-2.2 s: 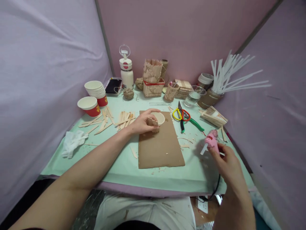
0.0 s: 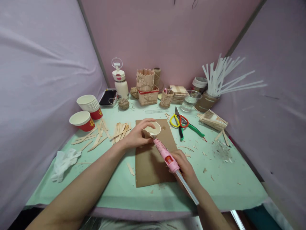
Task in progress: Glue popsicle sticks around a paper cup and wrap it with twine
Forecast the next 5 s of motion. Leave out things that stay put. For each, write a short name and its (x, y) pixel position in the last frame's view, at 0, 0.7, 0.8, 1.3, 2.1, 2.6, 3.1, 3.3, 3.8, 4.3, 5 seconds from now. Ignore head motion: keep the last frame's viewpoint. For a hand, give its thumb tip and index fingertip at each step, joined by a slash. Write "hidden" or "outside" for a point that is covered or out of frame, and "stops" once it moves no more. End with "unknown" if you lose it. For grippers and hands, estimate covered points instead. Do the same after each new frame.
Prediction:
pink hot glue gun: (167, 157) (167, 157) (167, 157) (167, 157) (166, 157) (166, 157) (167, 157) (166, 158) (177, 156) (211, 157) (211, 161)
left hand: (154, 141)/(155, 130) (154, 141)/(155, 130) (154, 141)/(155, 130) (154, 140)/(155, 130) (154, 140)/(155, 131) (153, 141)/(154, 132) (155, 141)/(154, 134) (154, 140)/(153, 135) stops
right hand: (169, 164)/(163, 156) (169, 165)/(163, 157) (169, 165)/(163, 157) (169, 164)/(163, 157) (168, 164)/(163, 157) (168, 164)/(163, 157) (168, 164)/(163, 157) (168, 165)/(163, 157) (182, 164)/(177, 155) (208, 158)/(217, 154) (158, 141)/(158, 143)

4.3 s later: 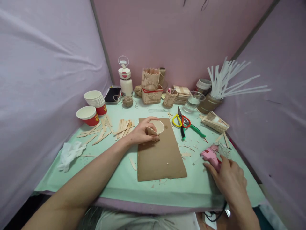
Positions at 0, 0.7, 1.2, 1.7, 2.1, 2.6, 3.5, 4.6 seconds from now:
right hand: (208, 158)/(217, 155) (160, 139)/(160, 141) (160, 138)/(160, 141) (160, 139)/(159, 142) (160, 139)/(159, 142) (159, 138)/(158, 141) stops

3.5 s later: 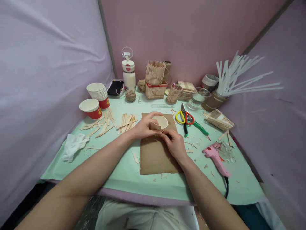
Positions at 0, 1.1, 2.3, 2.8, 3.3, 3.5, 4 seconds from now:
left hand: (162, 134)/(159, 131) (162, 132)/(156, 130) (162, 132)/(156, 131) (162, 134)/(159, 130) (163, 132)/(157, 131) (162, 132)/(157, 131) (160, 138)/(160, 114)

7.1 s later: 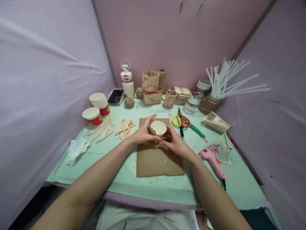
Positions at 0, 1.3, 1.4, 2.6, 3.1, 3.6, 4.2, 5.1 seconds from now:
paper cup with popsicle sticks: (158, 131) (160, 132) (160, 132) (160, 131) (160, 129) (161, 136) (160, 135) (153, 127)
left hand: (162, 140)/(156, 114) (165, 144)/(158, 121) (164, 144)/(158, 120) (164, 142)/(157, 120) (164, 145)/(158, 119) (159, 137)/(165, 129) (160, 135)/(166, 133) (149, 120)/(160, 126)
right hand: (158, 142)/(160, 126) (162, 140)/(164, 126) (165, 137)/(164, 126) (162, 137)/(162, 134) (166, 134)/(164, 135) (169, 134)/(170, 137) (170, 132)/(169, 132) (172, 130)/(171, 127)

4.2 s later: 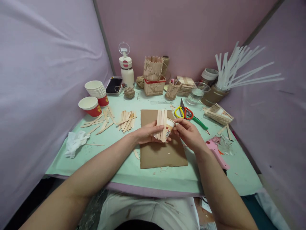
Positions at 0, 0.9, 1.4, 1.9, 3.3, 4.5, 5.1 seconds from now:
paper cup with popsicle sticks: (164, 127) (155, 118) (156, 118) (155, 118) (162, 123) (151, 142) (151, 142)
left hand: (165, 126)/(170, 125) (152, 111)/(163, 117) (155, 113)/(162, 117) (152, 112)/(161, 116) (167, 135)/(162, 110) (147, 114)/(149, 102) (149, 109)/(155, 113)
right hand: (176, 124)/(173, 123) (177, 122)/(176, 119) (214, 153)/(222, 150) (207, 153)/(215, 153) (172, 137)/(173, 133) (177, 116)/(177, 119) (164, 123)/(162, 126)

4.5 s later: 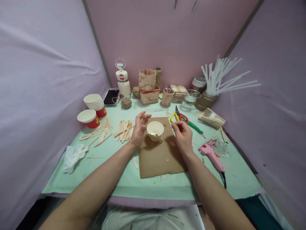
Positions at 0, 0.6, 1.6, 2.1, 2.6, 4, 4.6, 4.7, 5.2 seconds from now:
paper cup with popsicle sticks: (155, 132) (155, 132) (155, 132) (155, 132) (155, 132) (157, 140) (151, 139) (152, 141) (152, 135)
left hand: (144, 124)/(145, 112) (146, 118)/(152, 121) (151, 123)/(151, 122) (149, 123)/(148, 129) (146, 118)/(148, 120) (153, 139)/(147, 132) (152, 137)/(145, 131) (153, 138)/(146, 131) (154, 135)/(149, 123)
right hand: (173, 123)/(173, 126) (161, 130)/(160, 134) (164, 129)/(163, 132) (162, 130)/(161, 133) (163, 130)/(160, 130) (163, 151)/(165, 141) (152, 162)/(153, 144) (157, 160)/(157, 145) (164, 156)/(163, 147)

